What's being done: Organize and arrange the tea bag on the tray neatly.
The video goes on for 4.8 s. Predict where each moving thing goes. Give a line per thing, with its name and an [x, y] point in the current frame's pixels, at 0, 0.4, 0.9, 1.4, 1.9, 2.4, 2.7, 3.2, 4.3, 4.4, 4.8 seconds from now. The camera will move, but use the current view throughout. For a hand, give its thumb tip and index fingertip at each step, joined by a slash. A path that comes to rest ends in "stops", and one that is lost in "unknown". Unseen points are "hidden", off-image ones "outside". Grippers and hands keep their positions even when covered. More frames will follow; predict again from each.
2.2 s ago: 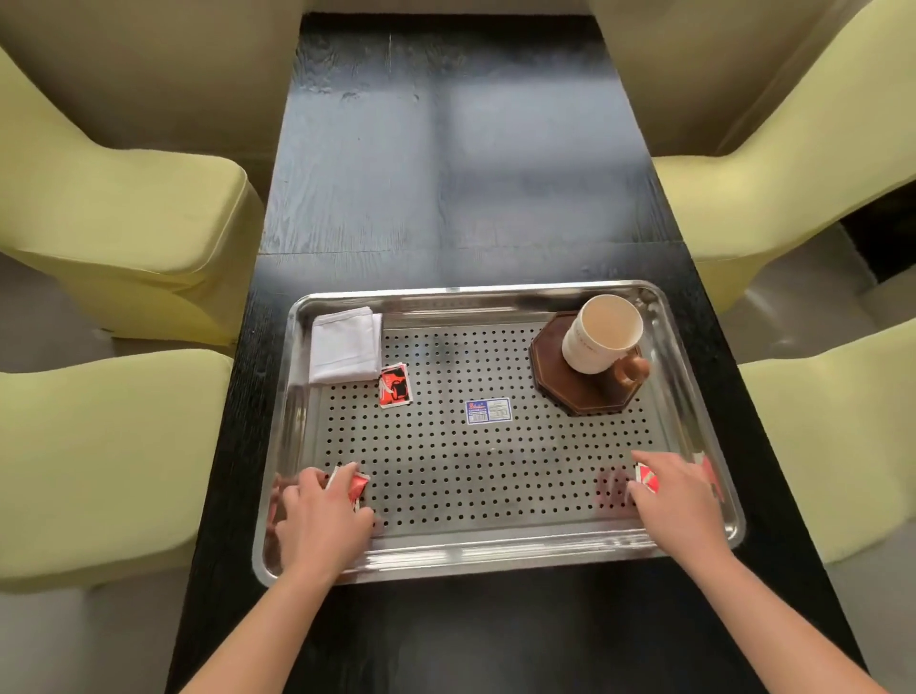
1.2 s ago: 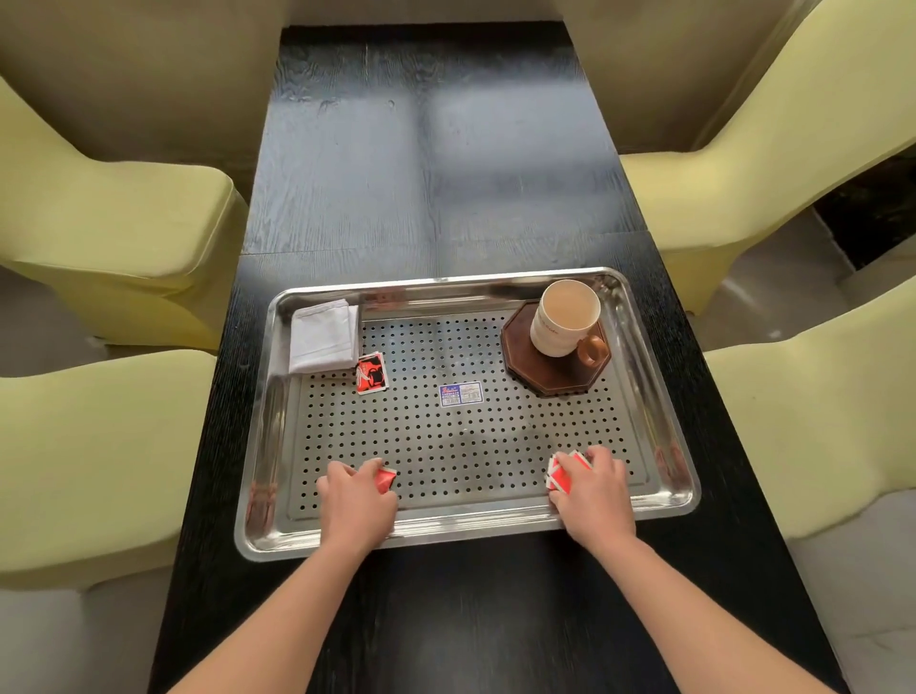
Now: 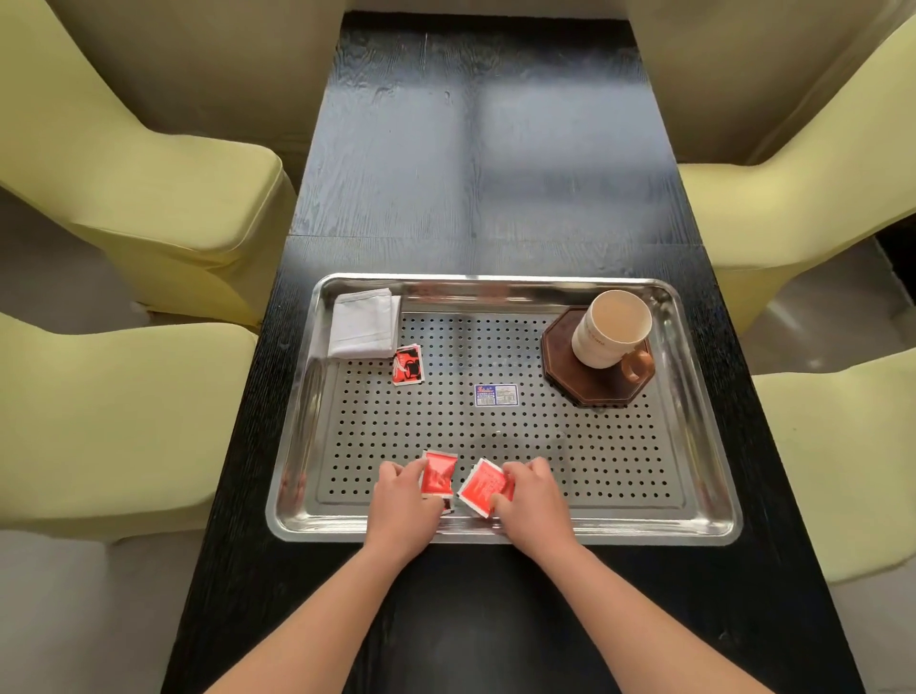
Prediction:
red and black tea bag: [406, 365] [406, 365] [411, 361] [405, 419] [398, 482] [404, 489] stops
left hand: [433, 492]/[427, 455] [399, 465]/[398, 430] [414, 400]/[419, 360] [389, 450]/[412, 417] [376, 504]/[403, 465] [392, 508]/[410, 468] [392, 497]/[399, 462] [404, 492]/[404, 456] [371, 346]/[362, 319] [379, 353]/[379, 324] [382, 367]/[387, 330]
right hand: [495, 488]/[501, 467] [493, 468]/[495, 447] [472, 436]/[472, 419] [489, 440]/[477, 435] [502, 453]/[489, 435] [507, 472]/[498, 454] [516, 484]/[507, 462] [517, 487]/[513, 461] [391, 314]/[394, 316] [386, 312]/[388, 321] [380, 306]/[397, 303]

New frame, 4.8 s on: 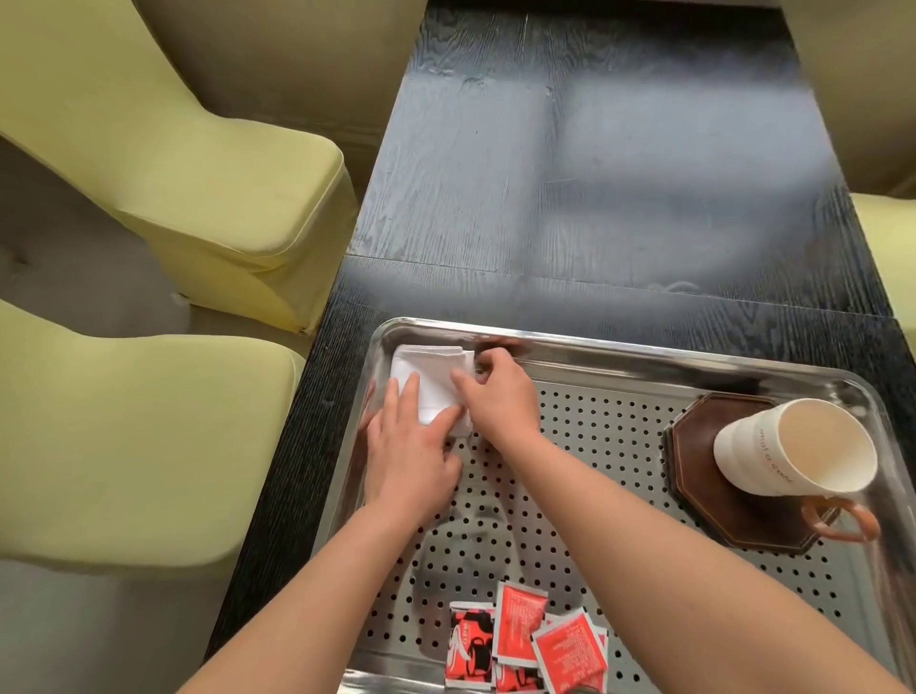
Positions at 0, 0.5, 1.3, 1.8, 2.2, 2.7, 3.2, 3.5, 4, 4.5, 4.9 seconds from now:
left hand: [451, 451]/[460, 399] [454, 456]/[466, 397] [462, 465]/[469, 410] [477, 485]/[462, 411] [471, 476]/[450, 412] [473, 485]/[454, 416] [454, 479]/[447, 421] [456, 475]/[452, 419] [455, 472]/[453, 419] [487, 488]/[476, 423] [629, 547]/[611, 484]
right hand: [455, 367]/[475, 361] [466, 358]/[484, 368] [466, 358]/[467, 350] [479, 362]/[481, 357] [478, 362]/[485, 356] [454, 372]/[454, 361] [461, 410]/[468, 406] [466, 390]/[476, 385] [464, 397]/[474, 390] [533, 465]/[537, 441] [720, 564]/[720, 540]

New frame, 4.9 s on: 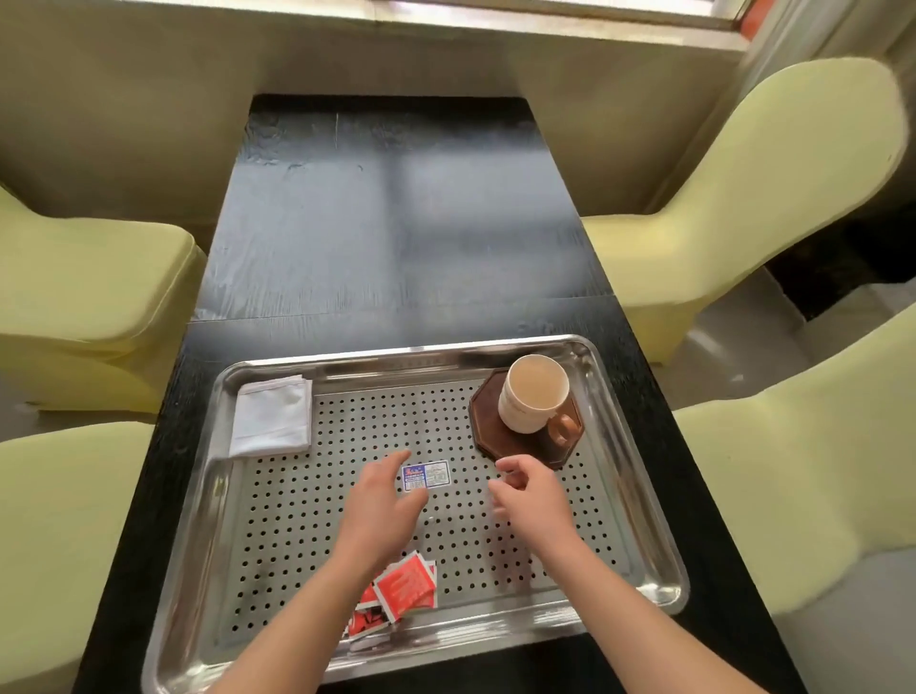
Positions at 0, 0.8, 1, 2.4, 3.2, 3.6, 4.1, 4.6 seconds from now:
brown octagonal coaster: [524, 421] [531, 422] [532, 421] [537, 416] stops
left hand: [424, 485]/[412, 446] [501, 449]/[501, 432] [500, 451]/[497, 433] [510, 453]/[530, 420] [518, 448]/[530, 422] [518, 452]/[512, 422] [509, 450]/[496, 419] [390, 507]/[399, 476]
right hand: [494, 481]/[493, 465] [563, 430]/[560, 431] [551, 438]/[550, 441] [586, 448]/[589, 425] [593, 448]/[594, 421] [588, 455]/[591, 426] [590, 455]/[592, 426] [551, 513]/[546, 491]

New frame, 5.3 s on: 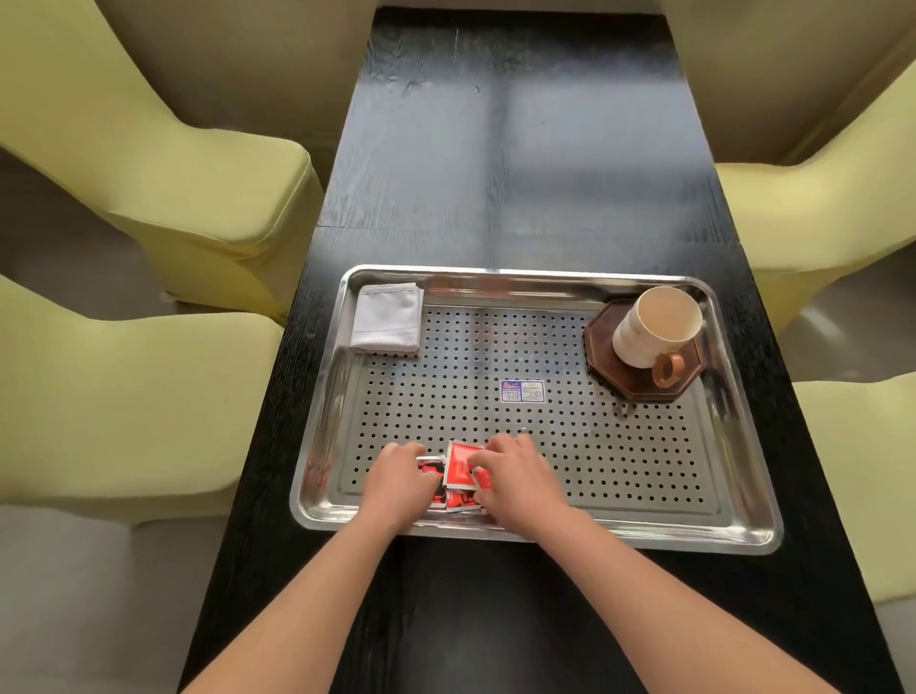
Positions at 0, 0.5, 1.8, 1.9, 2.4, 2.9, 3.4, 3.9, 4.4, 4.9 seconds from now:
red and black tea bag: [462, 465] [462, 465] [472, 468] [463, 476] [467, 484] [467, 484] [467, 484] hidden hidden hidden
red and black tea bag: [482, 477] [507, 483] [500, 485] [500, 485] [500, 485] [500, 481] [496, 466] [464, 483] stops
red and black tea bag: [528, 485] [531, 481] [549, 472] [549, 472] [549, 472] [549, 472] [549, 472] [549, 472] [554, 485] [518, 476]
left hand: [425, 471]/[424, 445] [429, 478]/[424, 444] [426, 487]/[428, 451] [422, 481]/[423, 447] [440, 481]/[418, 441] [449, 492]/[428, 447] [448, 492]/[429, 445] [442, 496]/[426, 445] [428, 484]/[423, 446] [427, 482]/[424, 444]
right hand: [471, 480]/[467, 458] [514, 486]/[516, 481] [474, 453]/[469, 438] [461, 456]/[449, 445] [491, 456]/[481, 438] [509, 493]/[511, 476] [511, 462]/[499, 455] [479, 485]/[483, 472] [553, 477]/[567, 460] [513, 495]/[515, 463]

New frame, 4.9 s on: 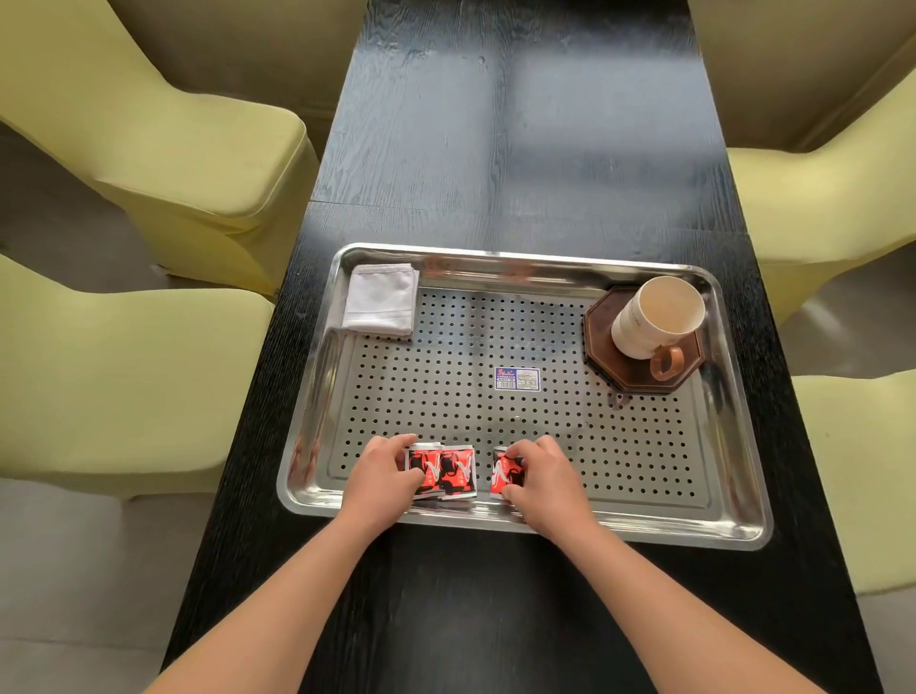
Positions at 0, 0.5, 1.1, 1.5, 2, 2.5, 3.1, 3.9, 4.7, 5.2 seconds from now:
red and black tea bag: [425, 469] [433, 466] [442, 466] [446, 469] stops
red and black tea bag: [458, 471] [458, 471] [471, 470] [479, 475] stops
left hand: [416, 468]/[415, 430] [424, 465]/[419, 427] [432, 471]/[431, 429] [442, 491]/[437, 435] [437, 482]/[441, 429] [442, 474]/[439, 428] [436, 468]/[433, 426] [451, 473]/[440, 436] [434, 458]/[434, 431] [428, 460]/[429, 426]
right hand: [504, 484]/[506, 451] [495, 479]/[497, 444] [488, 482]/[479, 435] [500, 494]/[500, 448] [502, 490]/[508, 448] [482, 474]/[482, 437] [504, 482]/[516, 441] [503, 471]/[516, 440] [513, 475]/[522, 444] [525, 473]/[523, 451]

